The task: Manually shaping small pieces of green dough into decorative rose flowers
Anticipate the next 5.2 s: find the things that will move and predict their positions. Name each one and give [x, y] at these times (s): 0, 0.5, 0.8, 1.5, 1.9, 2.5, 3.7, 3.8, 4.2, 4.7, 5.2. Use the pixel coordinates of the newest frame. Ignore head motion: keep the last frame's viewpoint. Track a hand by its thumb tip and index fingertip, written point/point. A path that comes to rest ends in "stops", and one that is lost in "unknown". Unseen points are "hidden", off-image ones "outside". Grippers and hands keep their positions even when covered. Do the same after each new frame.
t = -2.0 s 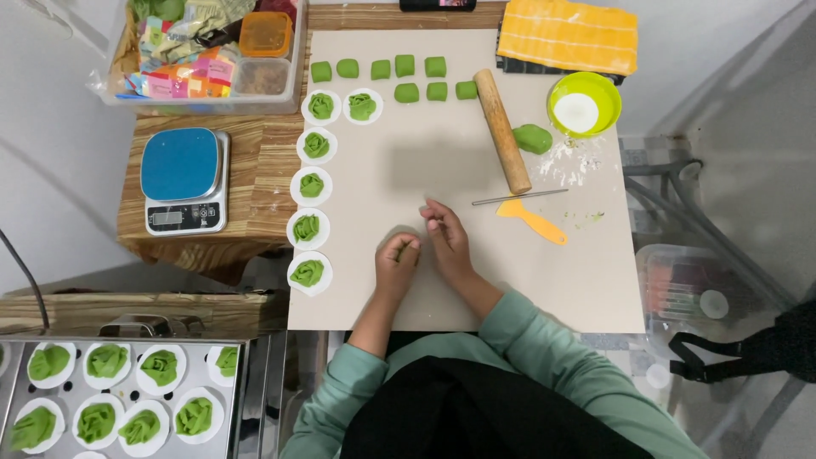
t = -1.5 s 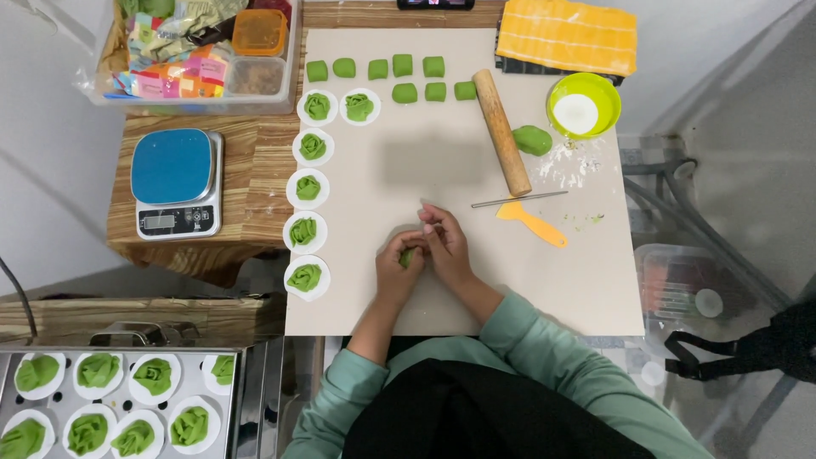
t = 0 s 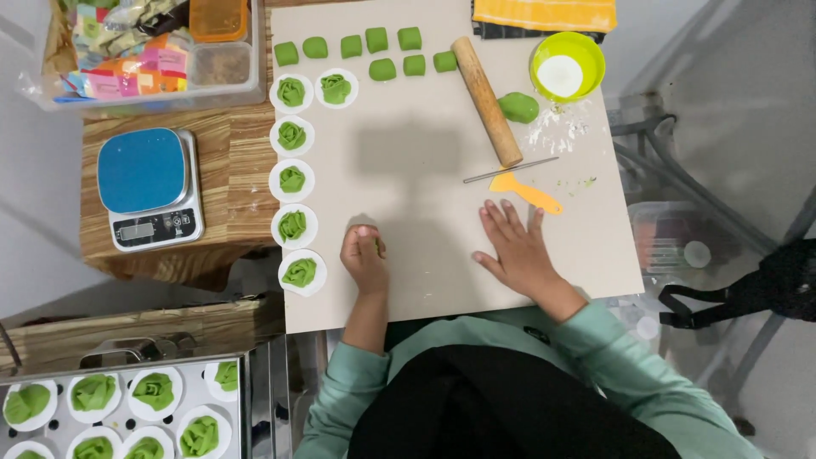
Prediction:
small green dough ball: [379, 246] [448, 216] [486, 199] [598, 151] [593, 153] [587, 156] [587, 167] [582, 166] [577, 170] [570, 175] [518, 190]
left hand: [361, 226]/[378, 240] [375, 230]/[391, 260] [381, 213]/[392, 231] [581, 226]/[581, 170] [510, 208]/[515, 189] [447, 193]/[451, 183] [443, 193]/[451, 184] [442, 193]/[451, 184] [441, 194]/[450, 185] [435, 193]/[446, 185] [433, 192]/[444, 185]
right hand: [473, 254]/[481, 211] [537, 225]/[542, 193] [479, 216]/[476, 191] [593, 135]/[597, 124] [624, 144]/[581, 176] [584, 165]/[602, 142] [610, 150]/[592, 144] [600, 150]/[593, 138] [646, 161]/[613, 188] [579, 150]/[579, 146] [635, 156]/[593, 176]

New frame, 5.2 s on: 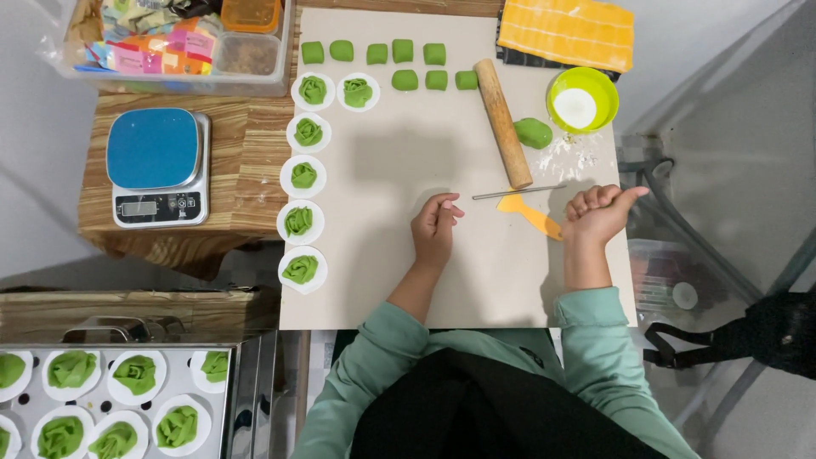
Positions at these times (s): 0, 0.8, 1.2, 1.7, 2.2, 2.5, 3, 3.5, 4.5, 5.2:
small green dough ball: [529, 211] [443, 225] [412, 206] [376, 185] [392, 182] [423, 187] [441, 187] [451, 187] [437, 196] [450, 193]
left hand: [446, 203]/[457, 197] [456, 207]/[463, 215] [383, 195]/[410, 223] [391, 194]/[374, 176] [391, 186]/[387, 169] [422, 192]/[409, 165] [428, 196]/[420, 165] [430, 195]/[435, 181] stops
right hand: [646, 191]/[603, 206] [495, 215]/[468, 199] [471, 218]/[463, 196] [395, 311]/[380, 273] [416, 210]/[413, 181] [427, 203]/[422, 166] [443, 188]/[435, 180] [434, 202]/[455, 165] [434, 202]/[424, 183] [453, 189]/[445, 183]

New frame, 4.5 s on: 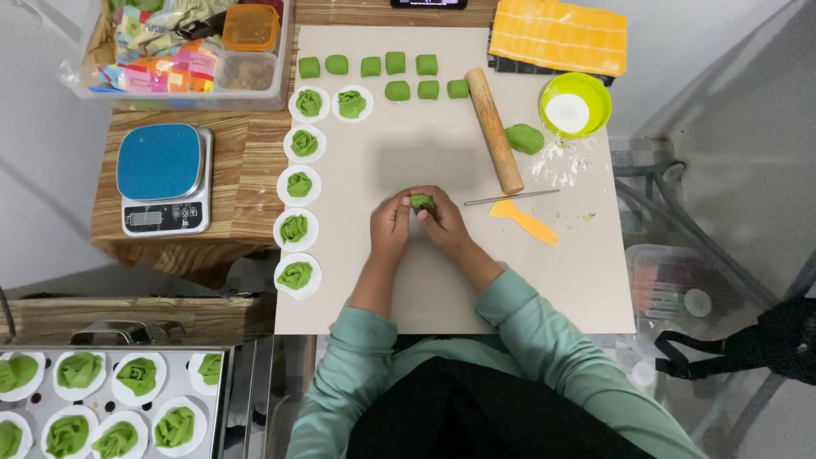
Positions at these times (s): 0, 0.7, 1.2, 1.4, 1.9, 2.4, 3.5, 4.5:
small green dough ball: [422, 201] [437, 198] [424, 189] [431, 190] [442, 199] [444, 197] [434, 190] [433, 201]
right hand: [418, 208]/[409, 189] [441, 195]/[432, 189] [433, 193]/[421, 177] [425, 200]/[438, 166] [436, 197]/[430, 195] [435, 194]/[445, 175] [426, 197]/[430, 174] [425, 204]/[424, 183]

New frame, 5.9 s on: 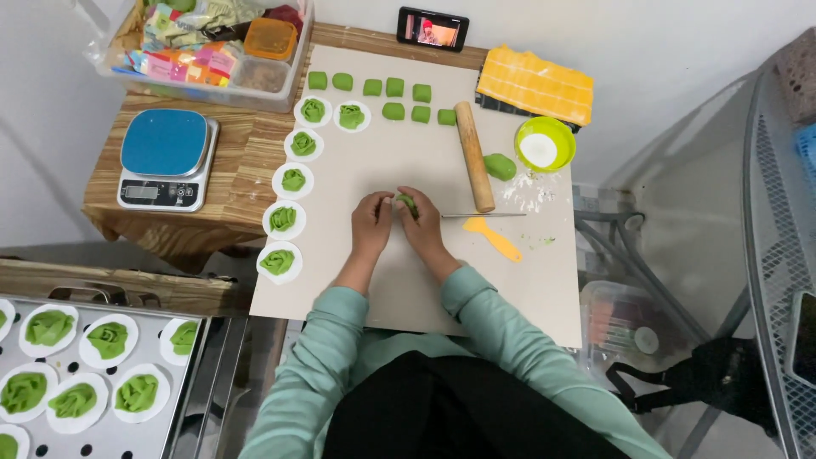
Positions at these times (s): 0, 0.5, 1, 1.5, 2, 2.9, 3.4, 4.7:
right hand: [400, 200]/[399, 188] [403, 207]/[400, 186] [403, 204]/[407, 201] [414, 200]/[416, 188] [419, 201]/[413, 186] [399, 212]/[417, 194] [421, 198]/[415, 190] [408, 201]/[402, 194]

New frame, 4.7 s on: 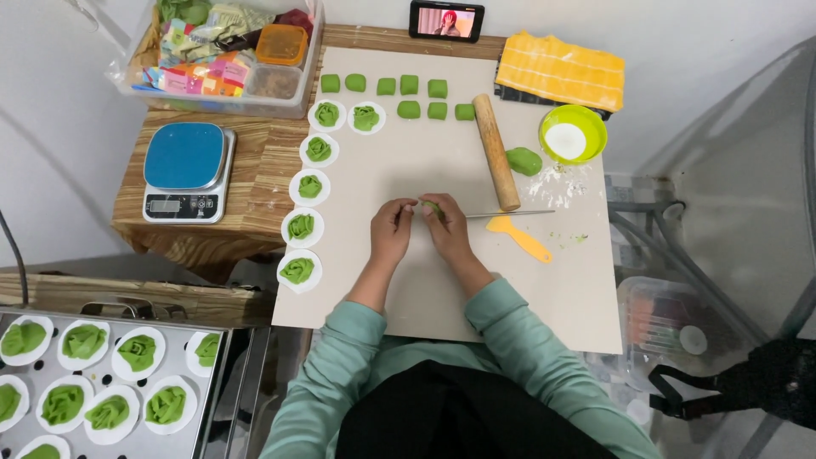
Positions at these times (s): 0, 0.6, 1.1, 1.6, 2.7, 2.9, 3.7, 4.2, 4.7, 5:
small green dough ball: [433, 209] [430, 214] [429, 207] [428, 210] [412, 205] [421, 204] [409, 206] [424, 204] [410, 205] [407, 206]
left hand: [406, 204]/[416, 202] [404, 204]/[416, 201] [405, 202]/[415, 199] [434, 228]/[426, 201] [407, 206]/[416, 195] [417, 211]/[424, 195] [408, 204]/[415, 203] [420, 215]/[424, 207] [415, 206]/[418, 202] [407, 205]/[414, 206]
right hand: [426, 203]/[420, 196] [418, 209]/[413, 206] [423, 206]/[424, 187] [425, 205]/[421, 186] [409, 218]/[410, 190] [421, 207]/[417, 190] [404, 222]/[414, 185] [426, 201]/[419, 193] [423, 214]/[412, 181] [419, 215]/[411, 186]

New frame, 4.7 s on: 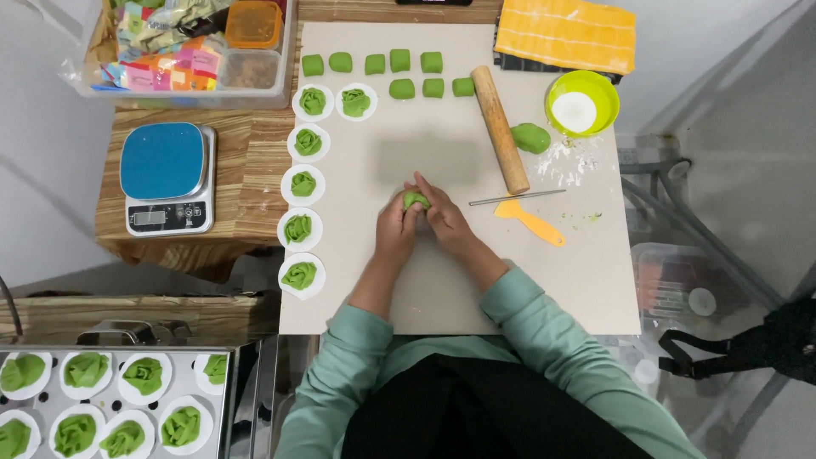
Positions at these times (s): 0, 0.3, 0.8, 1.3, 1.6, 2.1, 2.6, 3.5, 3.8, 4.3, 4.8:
small green dough ball: [416, 200] [412, 201] [413, 200] [413, 199] [421, 196] [419, 199] [418, 199] [401, 202] [399, 200] [393, 201] [399, 196]
left hand: [421, 200]/[424, 195] [412, 200]/[419, 200] [395, 198]/[412, 186] [411, 198]/[416, 188] [413, 203]/[417, 177] [428, 208]/[419, 190] [415, 197]/[420, 191] [399, 197]/[407, 191] [392, 197]/[403, 190] [403, 201]/[397, 187] [398, 194]/[410, 193]
right hand: [431, 211]/[415, 173] [427, 212]/[414, 178] [433, 202]/[423, 176] [418, 209]/[418, 186] [431, 200]/[423, 178] [431, 193]/[420, 195] [433, 190]/[421, 183] [414, 213]/[412, 195] [416, 212]/[412, 194] [426, 205]/[419, 194] [405, 224]/[408, 189]

